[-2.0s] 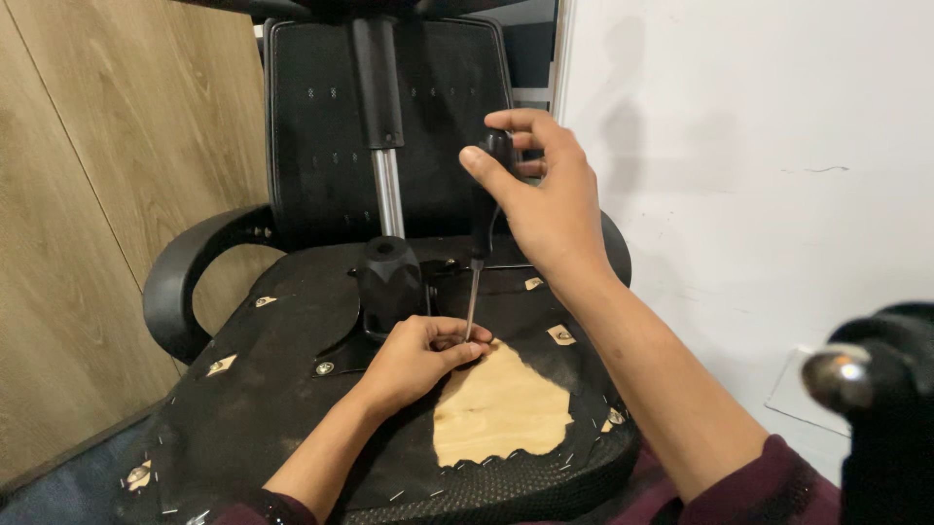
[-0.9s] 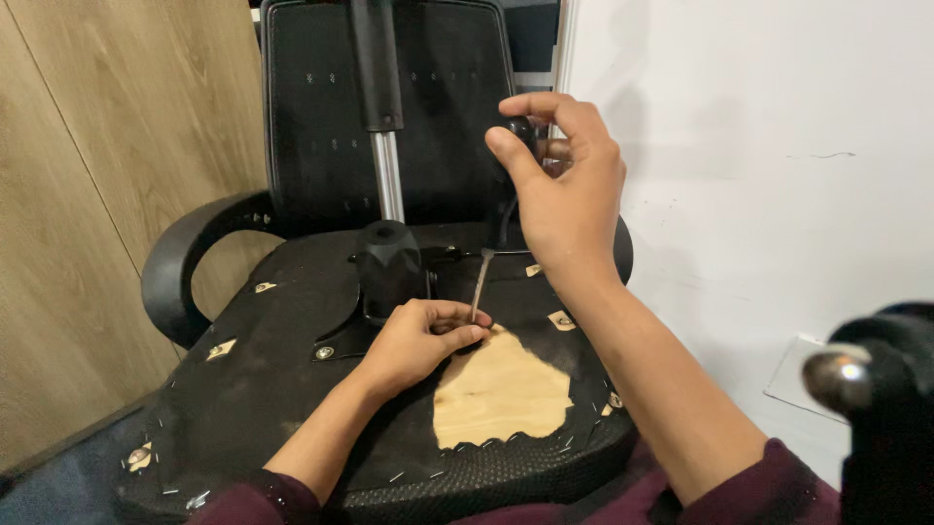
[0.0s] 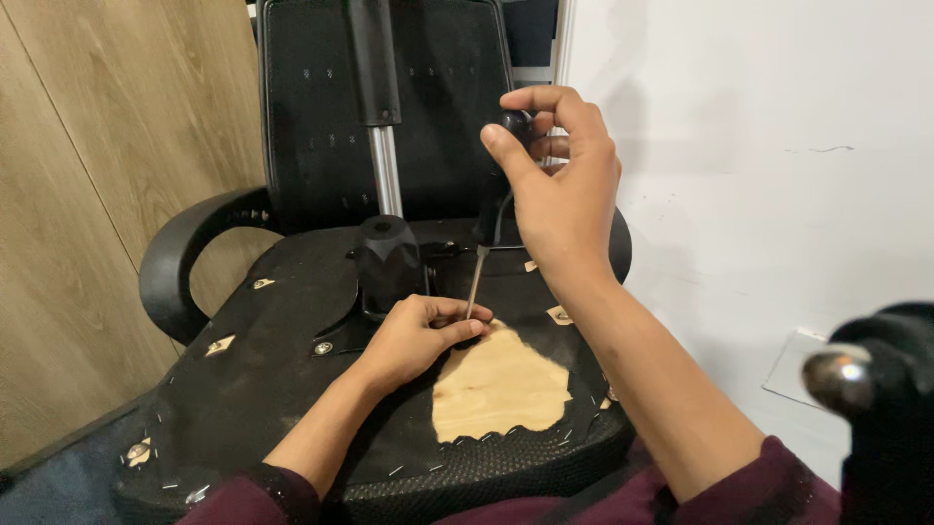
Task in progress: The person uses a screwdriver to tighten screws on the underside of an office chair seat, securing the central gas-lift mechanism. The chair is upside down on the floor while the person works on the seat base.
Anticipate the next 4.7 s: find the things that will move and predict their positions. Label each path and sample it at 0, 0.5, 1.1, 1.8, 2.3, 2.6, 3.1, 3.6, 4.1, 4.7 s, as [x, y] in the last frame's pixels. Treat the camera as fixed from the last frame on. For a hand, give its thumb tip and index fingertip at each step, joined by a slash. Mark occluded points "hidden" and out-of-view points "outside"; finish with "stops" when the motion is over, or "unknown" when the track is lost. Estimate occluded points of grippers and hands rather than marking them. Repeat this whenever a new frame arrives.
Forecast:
right hand: [487, 135]/[508, 107] [504, 121]/[521, 97] [515, 129]/[514, 100] [509, 132]/[528, 113] [497, 119]/[506, 116] [507, 112]/[499, 92] [473, 129]/[500, 113] [499, 125]/[509, 104] [487, 127]/[499, 107] [483, 118]/[519, 100]

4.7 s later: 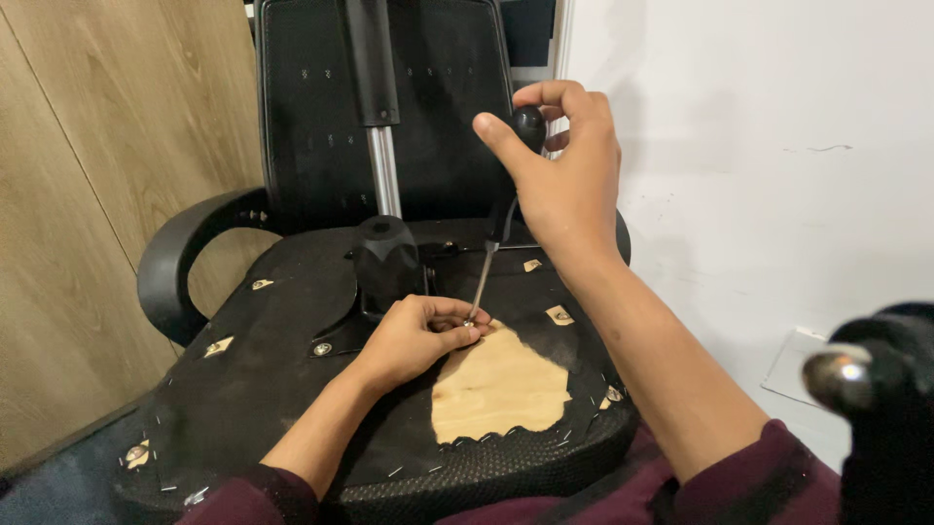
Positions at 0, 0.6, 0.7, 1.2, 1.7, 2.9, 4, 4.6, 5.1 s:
right hand: [482, 119]/[517, 101] [501, 124]/[520, 104] [510, 126]/[511, 100] [514, 129]/[518, 101] [512, 128]/[510, 102] [514, 123]/[514, 100] [501, 129]/[519, 113] [495, 121]/[497, 92] [496, 124]/[503, 108]

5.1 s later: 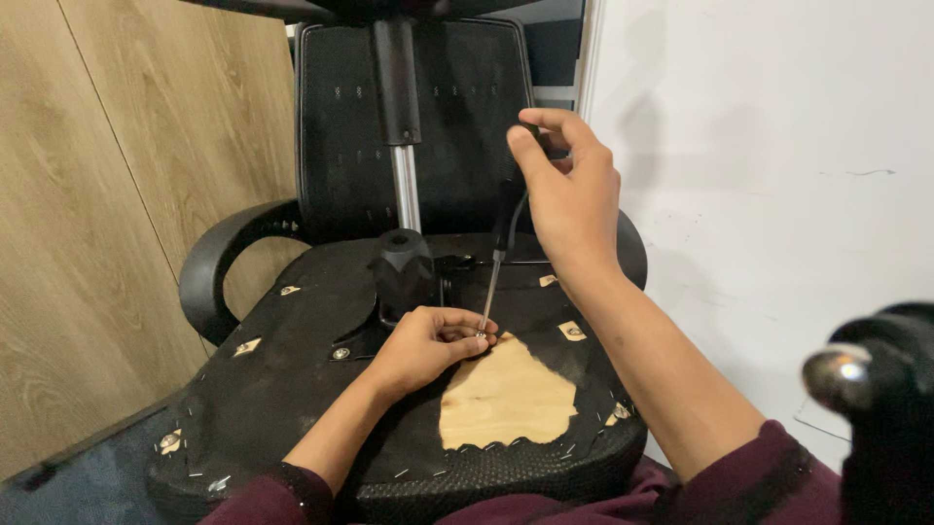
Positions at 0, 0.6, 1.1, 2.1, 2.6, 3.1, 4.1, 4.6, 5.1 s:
left hand: [485, 344]/[491, 328] [486, 341]/[493, 331] [486, 342]/[492, 329] [486, 339]/[493, 329] [484, 338]/[492, 326] [486, 339]/[491, 327] [481, 324]/[489, 324] [486, 334]/[491, 326] [485, 333]/[491, 326]
right hand: [515, 141]/[523, 125] [510, 146]/[521, 128] [513, 150]/[526, 115] [527, 154]/[523, 120] [490, 147]/[494, 119] [483, 153]/[506, 118] [507, 133]/[529, 123] [496, 145]/[515, 127] [512, 143]/[529, 126]

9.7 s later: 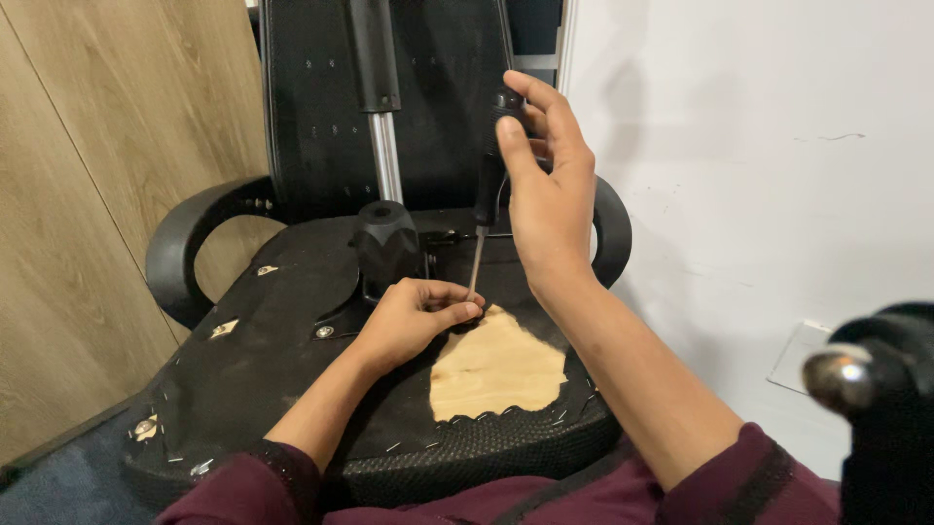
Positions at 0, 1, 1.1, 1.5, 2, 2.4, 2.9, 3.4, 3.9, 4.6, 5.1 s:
right hand: [496, 124]/[504, 76] [483, 132]/[504, 90] [497, 126]/[503, 77] [474, 126]/[494, 90] [502, 114]/[510, 78] [498, 123]/[512, 95] [506, 107]/[505, 65] [496, 112]/[496, 75] [490, 125]/[505, 91] [503, 119]/[507, 80] [516, 118]/[524, 93]

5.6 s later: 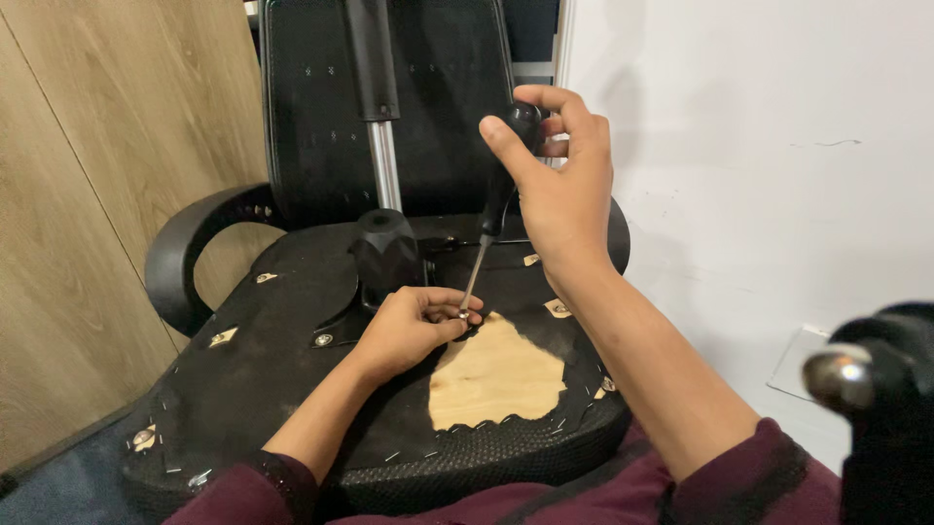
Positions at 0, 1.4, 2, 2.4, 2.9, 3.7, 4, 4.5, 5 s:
black-handled screwdriver: [496, 206] [498, 209] [490, 206] [489, 205] [490, 205] [481, 204] [482, 199] [484, 205] [466, 151]
left hand: [463, 325]/[478, 305] [464, 322]/[478, 304] [461, 323]/[477, 305] [463, 323]/[476, 304] [464, 323]/[478, 305] [462, 289]/[484, 276] [472, 291]/[475, 280] [485, 254]/[475, 242] [486, 200]/[486, 180]
right hand: [492, 128]/[517, 100] [499, 129]/[522, 104] [504, 135]/[508, 94] [508, 138]/[506, 97] [489, 128]/[502, 100] [472, 131]/[477, 86] [482, 118]/[480, 86] [467, 130]/[483, 105] [451, 124]/[490, 62]

